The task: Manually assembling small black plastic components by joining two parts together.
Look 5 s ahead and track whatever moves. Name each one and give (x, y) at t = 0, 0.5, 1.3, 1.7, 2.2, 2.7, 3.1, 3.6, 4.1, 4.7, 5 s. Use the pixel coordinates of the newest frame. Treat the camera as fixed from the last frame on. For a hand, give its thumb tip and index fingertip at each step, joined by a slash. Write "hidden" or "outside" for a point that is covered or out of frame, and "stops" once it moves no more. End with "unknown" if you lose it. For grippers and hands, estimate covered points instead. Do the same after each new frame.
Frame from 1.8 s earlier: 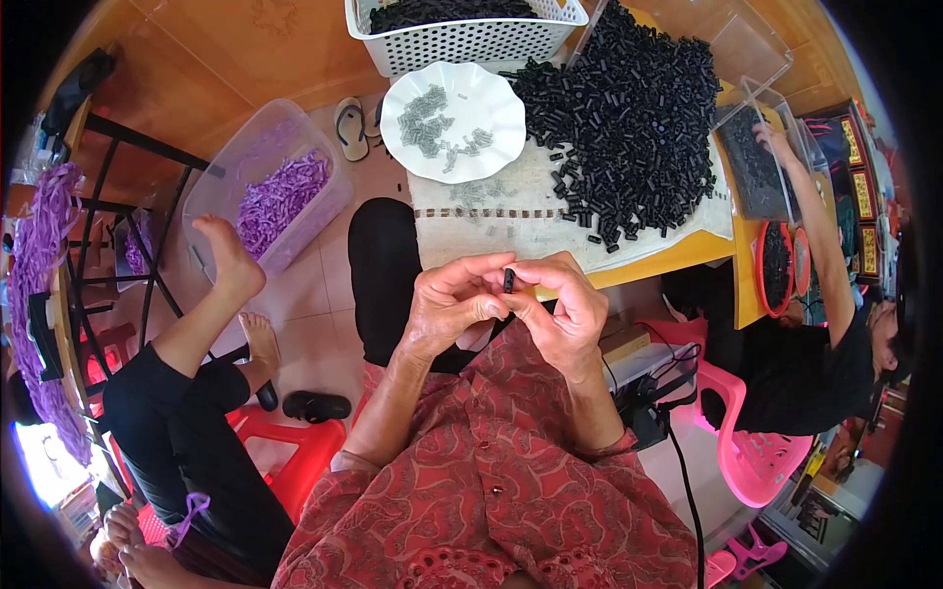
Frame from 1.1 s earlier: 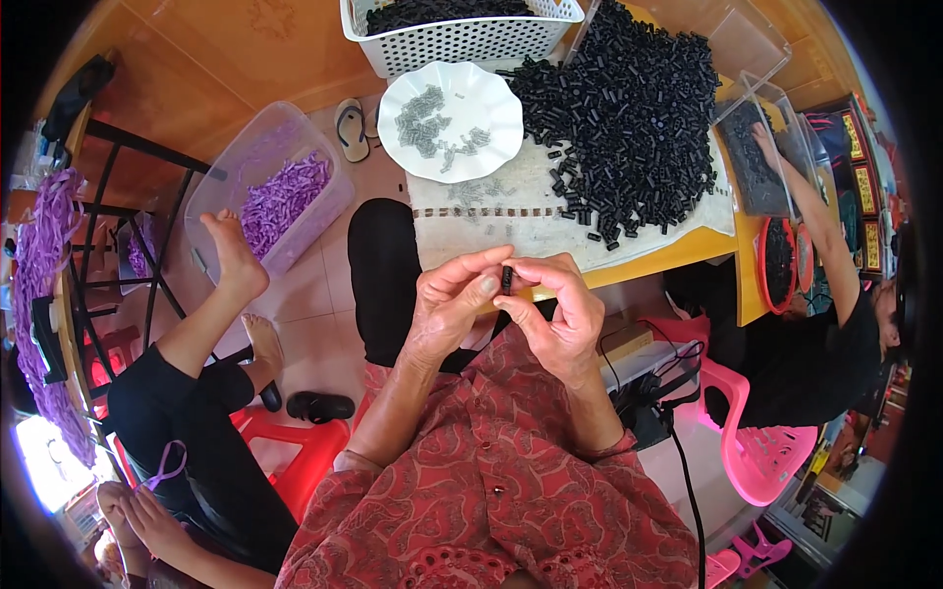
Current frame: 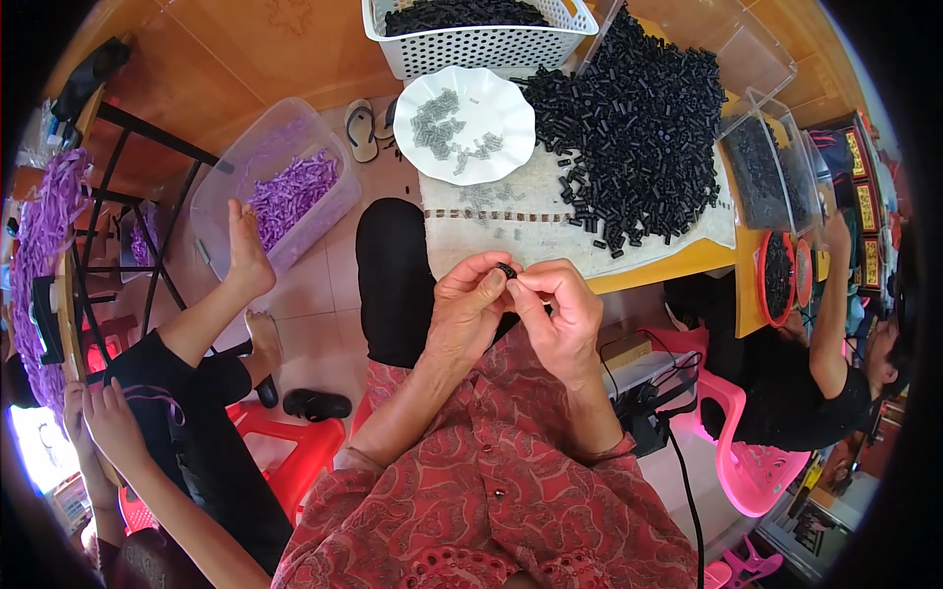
black plastic outer sleeve: (505, 269) (512, 274) (507, 265) (496, 258) (506, 268) (508, 285) (506, 291) (499, 283) (500, 271) stops
small black plastic plunger: (518, 281) (521, 282) (526, 282) (539, 282) (545, 298) (537, 309) (533, 313) (529, 298) (518, 286) stops
left hand: (495, 274)/(502, 256) (501, 278)/(511, 263) (492, 267)/(501, 251) (485, 263)/(499, 236) (490, 272)/(509, 258) (492, 288)/(504, 272) (490, 295)/(505, 274) (483, 288)/(495, 266) (484, 276)/(497, 255) stops
right hand: (516, 286)/(527, 280) (528, 293)/(533, 288) (534, 288)/(539, 286) (547, 291)/(545, 277) (553, 309)/(552, 294) (543, 320)/(546, 304) (538, 327)/(546, 306) (534, 305)/(537, 286) (528, 299)/(529, 283) stops

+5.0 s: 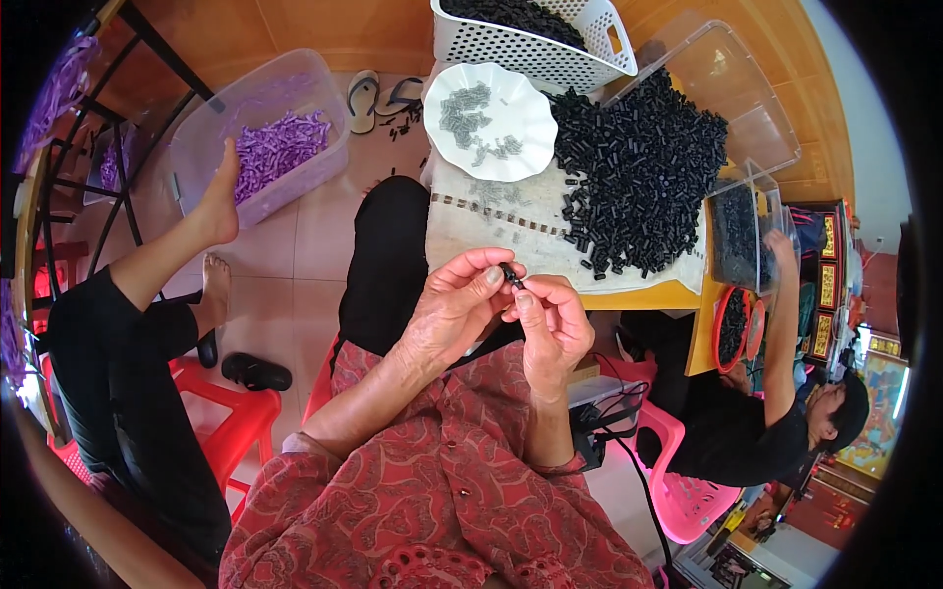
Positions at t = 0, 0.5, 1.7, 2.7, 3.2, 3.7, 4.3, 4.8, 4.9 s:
black plastic outer sleeve: (507, 272) (506, 271) (506, 278) (510, 286) (512, 293) (509, 290) stops
small black plastic plunger: (519, 284) (513, 281) (515, 288) hidden hidden (513, 301) stops
left hand: (492, 272)/(506, 254) (491, 271)/(505, 254) (492, 279)/(506, 264) (496, 286)/(511, 270) (499, 289)/(516, 278) (495, 287)/(511, 272) (493, 289)/(508, 273) stops
right hand: (524, 297)/(528, 284) (516, 295)/(522, 285) (513, 301)/(526, 293) (516, 300)/(528, 295) (517, 309)/(529, 301) (515, 308)/(529, 299) (509, 308)/(523, 306) (505, 306)/(523, 303) (507, 303)/(530, 296)

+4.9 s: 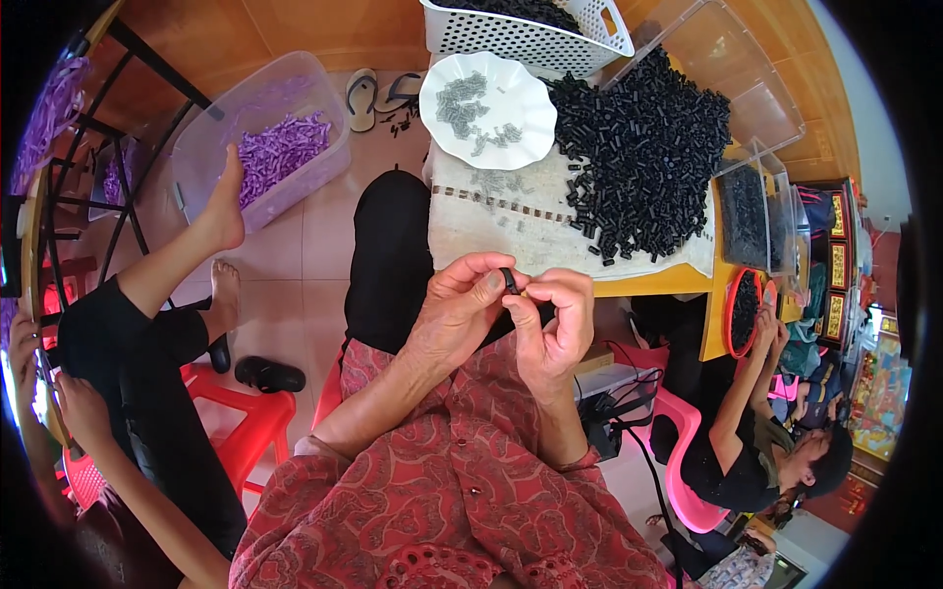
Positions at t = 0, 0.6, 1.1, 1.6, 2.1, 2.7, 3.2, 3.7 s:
black plastic outer sleeve: (508, 278) (511, 279) (520, 281) (519, 286) (530, 286) (512, 280) stops
left hand: (491, 278)/(508, 262) (501, 279)/(508, 236) (520, 314)/(521, 257) (520, 313)/(520, 267) (527, 318)/(527, 254) (505, 281)/(511, 241) stops
right hand: (514, 293)/(536, 285) (501, 299)/(521, 268) (512, 300)/(529, 277) (512, 298)/(528, 281) (527, 302)/(537, 283) (518, 302)/(534, 271) stops

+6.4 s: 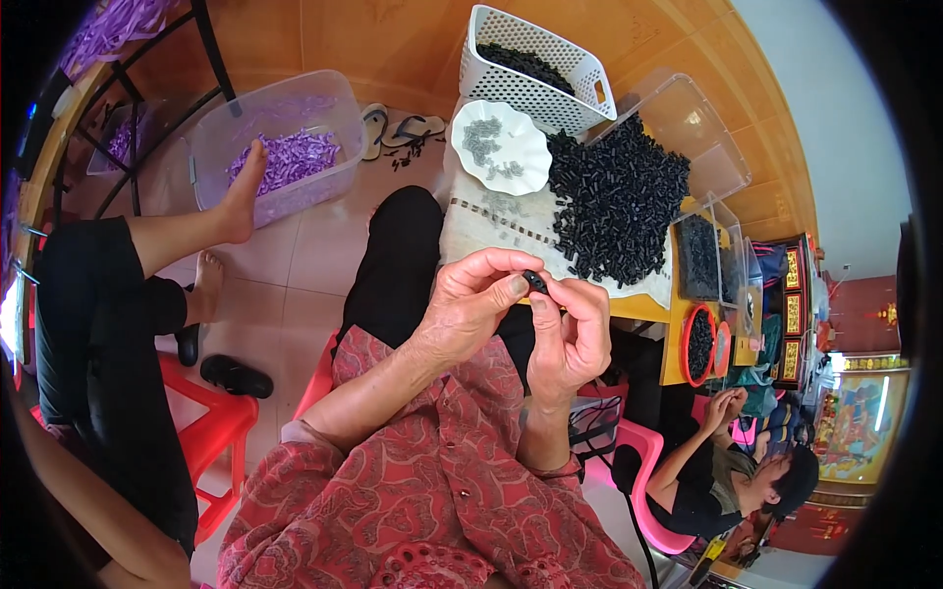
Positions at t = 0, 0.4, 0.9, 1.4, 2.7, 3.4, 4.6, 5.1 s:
black plastic outer sleeve: (533, 280) (541, 284) (545, 292) (545, 295) (530, 283) (509, 269) hidden hidden
left hand: (518, 282)/(532, 263) (525, 282)/(537, 274) (526, 282)/(543, 283) (528, 284)/(544, 285) (514, 272)/(529, 270) (497, 257)/(508, 260) (388, 197)/(387, 199) (410, 230)/(408, 227)
right hand: (536, 293)/(555, 286) (554, 299)/(554, 300) (559, 304)/(555, 308) (558, 308)/(556, 311) (532, 300)/(538, 291) (511, 281)/(521, 277) (424, 519)/(414, 520) (426, 552)/(394, 561)

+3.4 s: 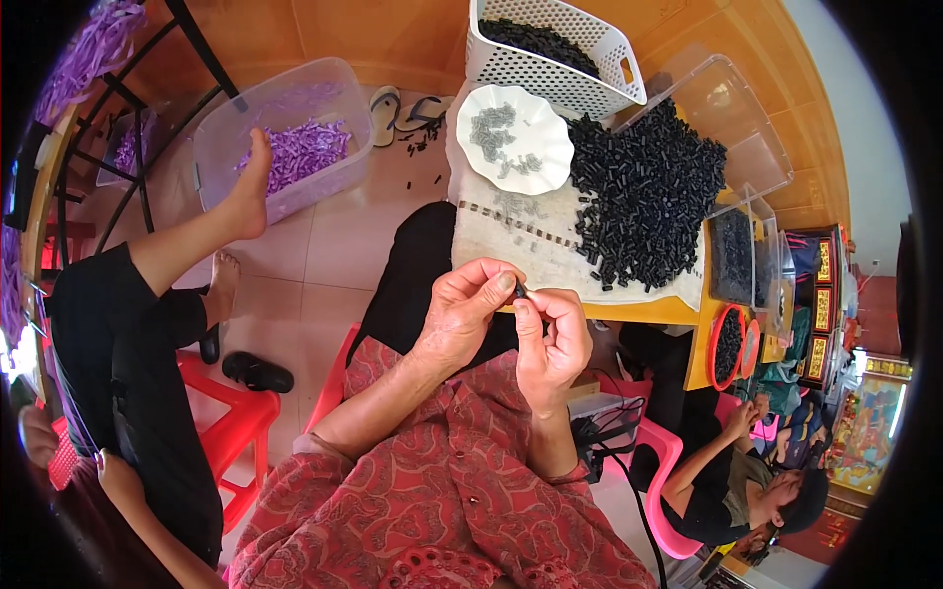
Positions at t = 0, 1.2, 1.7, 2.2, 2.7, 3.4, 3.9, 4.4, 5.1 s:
small black plastic plunger: hidden hidden hidden hidden hidden hidden hidden (590, 276) (519, 274)
left hand: (506, 278)/(518, 280) (400, 189)/(399, 191) (425, 224)/(422, 220) (419, 218)/(419, 218) (422, 218)/(424, 204) (502, 255)/(508, 246) (497, 246)/(510, 233) (500, 248)/(505, 234) (512, 280)/(518, 268)
right hand: (521, 305)/(532, 300) outside outside outside outside (712, 557)/(658, 541) (540, 314)/(547, 307) (594, 286)/(599, 277) (527, 282)/(528, 278)

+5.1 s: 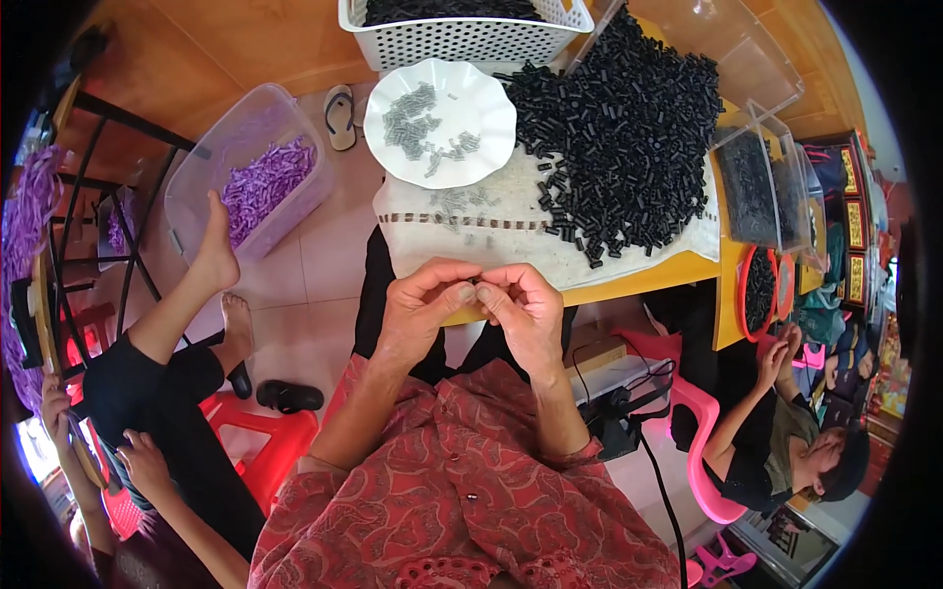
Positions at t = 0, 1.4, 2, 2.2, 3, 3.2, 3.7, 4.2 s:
small black plastic plunger: (474, 280) (451, 274) (458, 278) (458, 279) (463, 282) (462, 288) (479, 295) (503, 296)
left hand: (468, 288)/(473, 273) (450, 288)/(455, 261) (453, 288)/(458, 267) (453, 287)/(459, 270) (453, 287)/(463, 268) (454, 292)/(463, 280) (465, 294)/(476, 280) (476, 292)/(487, 278)
right hand: (484, 288)/(487, 281) (492, 265)/(495, 262) (476, 281)/(475, 279) (475, 284)/(477, 281) (483, 292)/(481, 281) (475, 298)/(477, 288) (485, 309)/(494, 306) (517, 305)/(523, 301)

